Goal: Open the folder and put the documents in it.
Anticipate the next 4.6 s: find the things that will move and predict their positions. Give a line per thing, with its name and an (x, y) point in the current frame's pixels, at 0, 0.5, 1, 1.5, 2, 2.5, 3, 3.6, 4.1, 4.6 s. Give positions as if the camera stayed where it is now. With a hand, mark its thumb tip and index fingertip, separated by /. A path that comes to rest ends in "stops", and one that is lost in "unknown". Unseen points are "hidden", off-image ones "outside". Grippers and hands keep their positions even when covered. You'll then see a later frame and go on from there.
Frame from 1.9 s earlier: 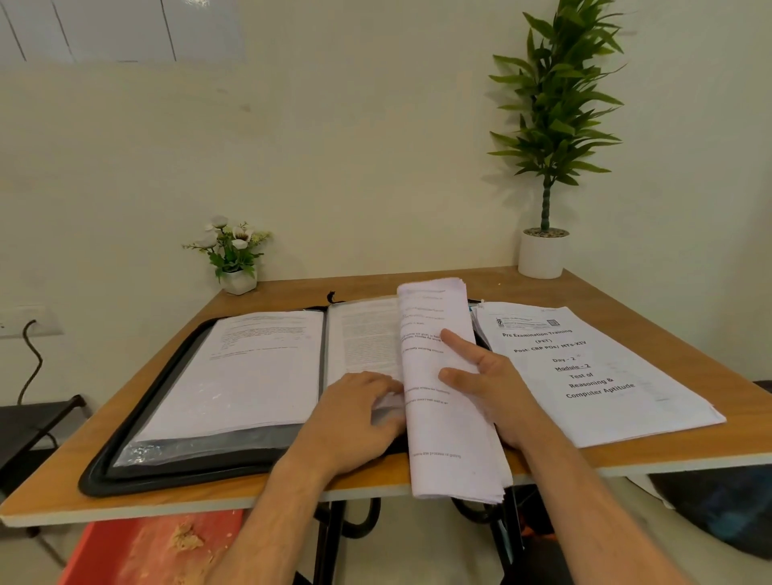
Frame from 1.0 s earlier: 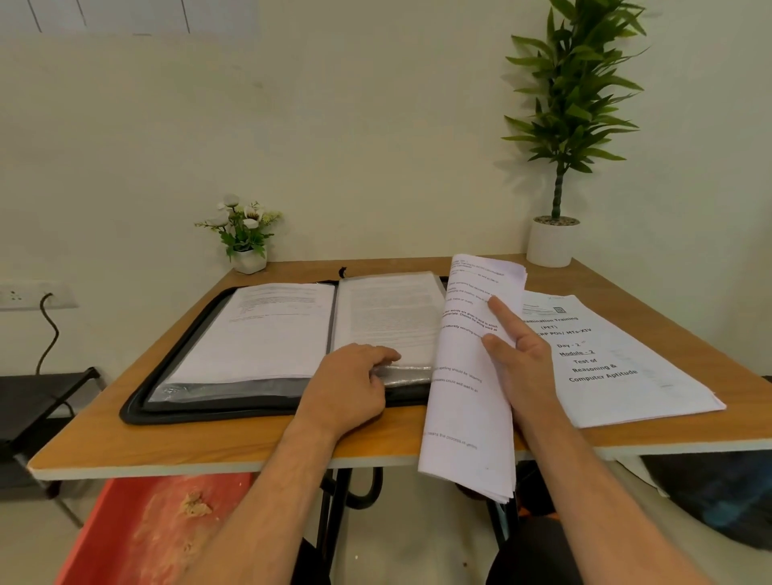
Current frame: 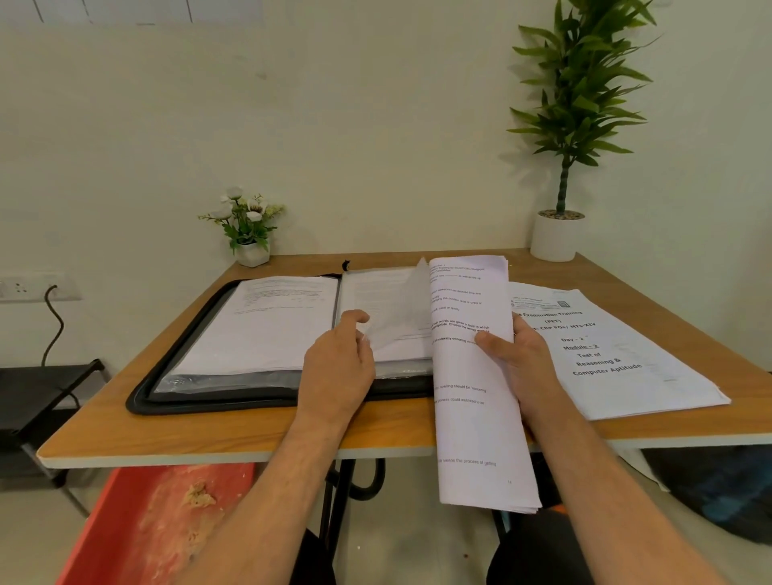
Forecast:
stapled printed question papers: (479, 379) (475, 388) (476, 387) (471, 395) (456, 425) (446, 426) (449, 437) (457, 450) (464, 455) (437, 419)
black folder with plastic sleeves: (334, 326) (334, 331) (334, 331) (334, 331) (334, 331) (337, 314) (340, 312) (336, 309) (337, 313) (335, 323)
left hand: (366, 335)/(366, 310) (387, 347)/(392, 347) (386, 353)/(390, 337) (385, 357)/(396, 337) (379, 372)/(381, 387) (361, 343)/(365, 327) (370, 329)/(372, 334) (370, 321)/(371, 318) (373, 326)/(374, 317) (394, 342)/(396, 338)
right hand: (472, 339)/(475, 314) (467, 340)/(491, 288) (469, 337)/(469, 308) (461, 344)/(476, 297) (434, 385)/(416, 367) (423, 395)/(408, 373) (428, 408)/(410, 388) (419, 416)/(398, 368) (420, 418)/(385, 328) (413, 340)/(426, 326)

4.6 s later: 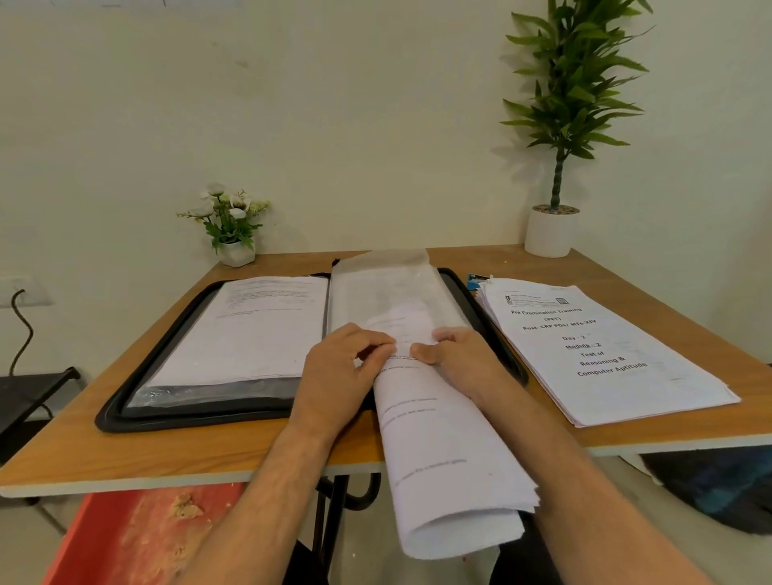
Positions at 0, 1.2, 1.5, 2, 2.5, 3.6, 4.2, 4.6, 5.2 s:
stapled printed question papers: (437, 428) (399, 331) (386, 328) (391, 326) (380, 324) (388, 312) (400, 309) (395, 310) (390, 299)
black folder with plastic sleeves: (326, 328) (328, 328) (325, 329) (327, 302) (325, 314) (327, 328) stops
left hand: (389, 346)/(392, 343) (390, 344)/(392, 340) (382, 343)/(383, 342) (367, 341)/(358, 311) (324, 358)/(336, 321) (363, 328)/(364, 314) (394, 356)/(382, 326) (388, 351)/(381, 332) (389, 345)/(386, 331)
right hand: (410, 344)/(422, 328) (393, 348)/(399, 303) (400, 349)/(390, 332) (403, 359)/(418, 309) (430, 344)/(417, 321) (403, 344)/(438, 289) (454, 334)/(478, 297) (451, 331)/(467, 305) (437, 313)/(454, 284)

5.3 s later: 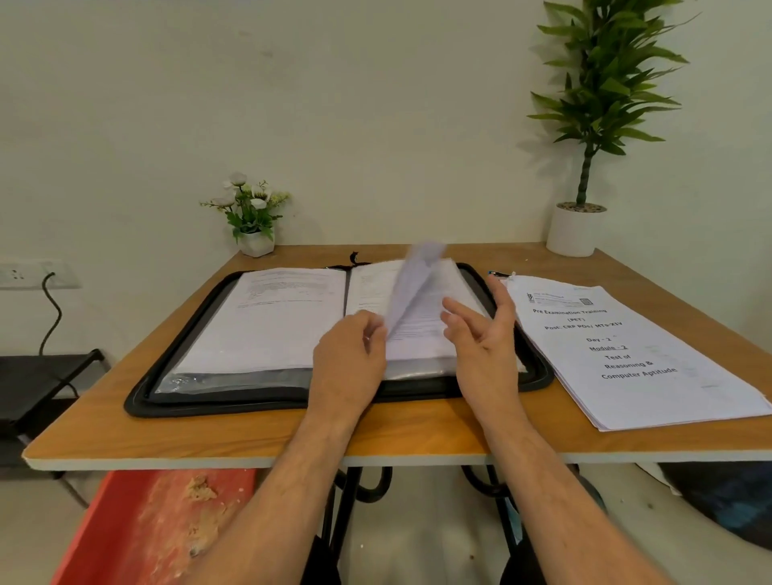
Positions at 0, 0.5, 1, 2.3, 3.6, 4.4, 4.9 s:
stapled printed question papers: (398, 296) (280, 304) (276, 321) stops
left hand: (383, 325)/(385, 324) (296, 325)/(283, 317) (279, 348)/(266, 313) (412, 355)/(417, 348) (391, 334)/(395, 323) (422, 363)/(422, 340) (474, 341)/(495, 326)
right hand: (450, 315)/(482, 278) (434, 345)/(420, 335) (434, 353)/(420, 341) (479, 344)/(478, 309) (456, 354)/(458, 306) (475, 353)/(469, 323) (545, 327)/(529, 300)

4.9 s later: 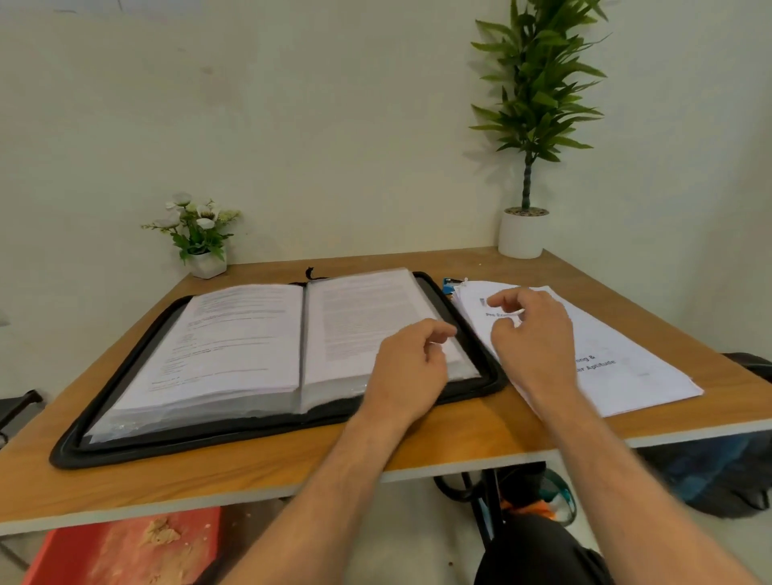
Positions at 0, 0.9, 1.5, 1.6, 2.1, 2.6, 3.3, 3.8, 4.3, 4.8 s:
stapled booklet with title page: (581, 350) (573, 346) (585, 350) (587, 350) (599, 354) (606, 350) (539, 329) (406, 330) (405, 363) (407, 362)
left hand: (436, 343)/(456, 327) (571, 351)/(555, 338) (575, 354)/(554, 341) (571, 354)/(553, 341) (561, 355)/(558, 343) (566, 351)/(562, 343) (477, 323)/(448, 304) (324, 302)/(349, 299) (374, 322)/(367, 293) (405, 341)/(373, 302)
right hand: (503, 325)/(487, 300) (607, 323)/(625, 334) (595, 329)/(622, 336) (600, 327)/(625, 336) (630, 355)/(634, 352) (640, 357)/(627, 337) (574, 347)/(571, 324) (443, 347)/(448, 306) (423, 346)/(417, 324) (400, 359)/(429, 300)

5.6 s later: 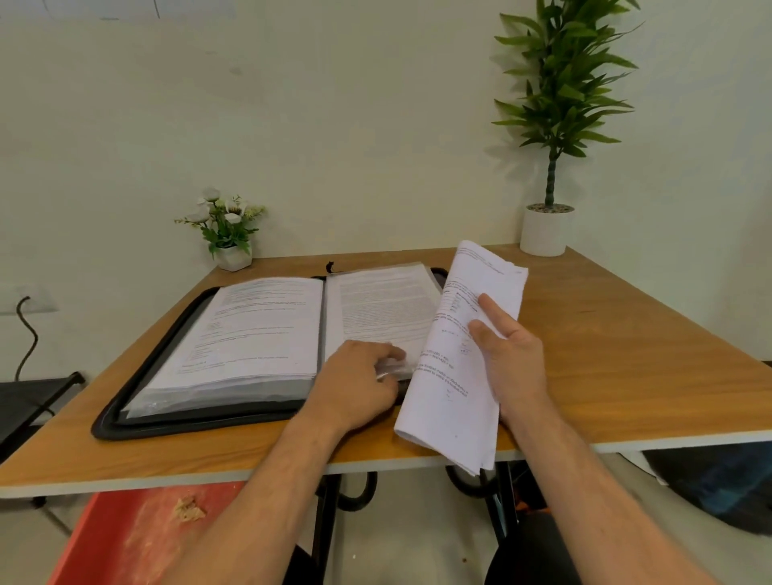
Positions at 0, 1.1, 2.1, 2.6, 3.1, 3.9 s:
stapled booklet with title page: (464, 356) (460, 367) (395, 420) (401, 421) (404, 426) (431, 442)
black folder with plastic sleeves: (322, 335) (322, 335) (322, 335) (322, 335) (322, 293) (310, 306)
left hand: (398, 374)/(405, 350) (365, 336)/(368, 325) unknown
right hand: (470, 325)/(480, 294) (457, 332)/(463, 315) (385, 395)/(365, 364) (389, 394)/(373, 365) (392, 393)/(375, 371) (406, 411)/(380, 378)

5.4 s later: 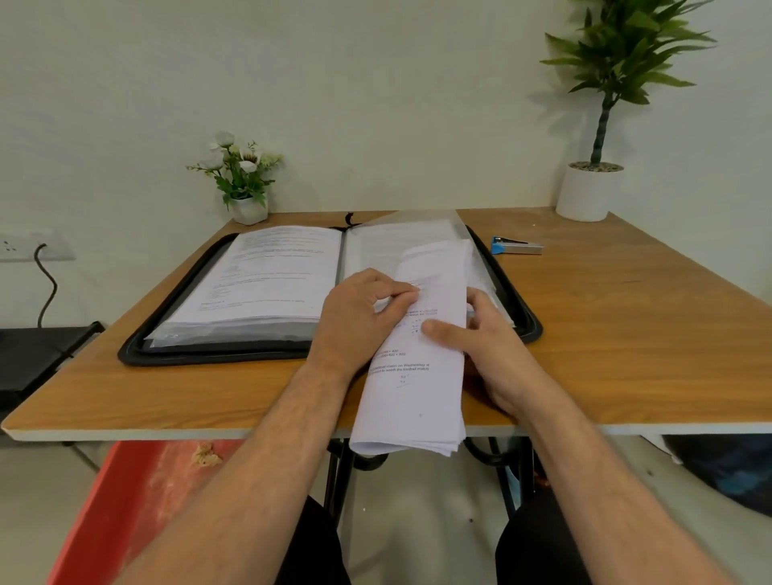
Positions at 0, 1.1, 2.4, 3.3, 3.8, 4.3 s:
stapled booklet with title page: (420, 347) (414, 290) (411, 279) (404, 272) (405, 265) (404, 263)
black folder with plastic sleeves: (339, 275) (341, 276) (342, 258) (337, 281) stops
left hand: (411, 291)/(413, 285) (406, 292)/(408, 285) (366, 294)/(365, 274) (395, 288)/(390, 287) (406, 308)/(402, 295) (421, 315)/(414, 289)
right hand: (417, 328)/(436, 293) (450, 308)/(431, 290) (487, 309)/(473, 291) (453, 307)/(451, 284) (442, 312)/(457, 274) (460, 299)/(459, 275)

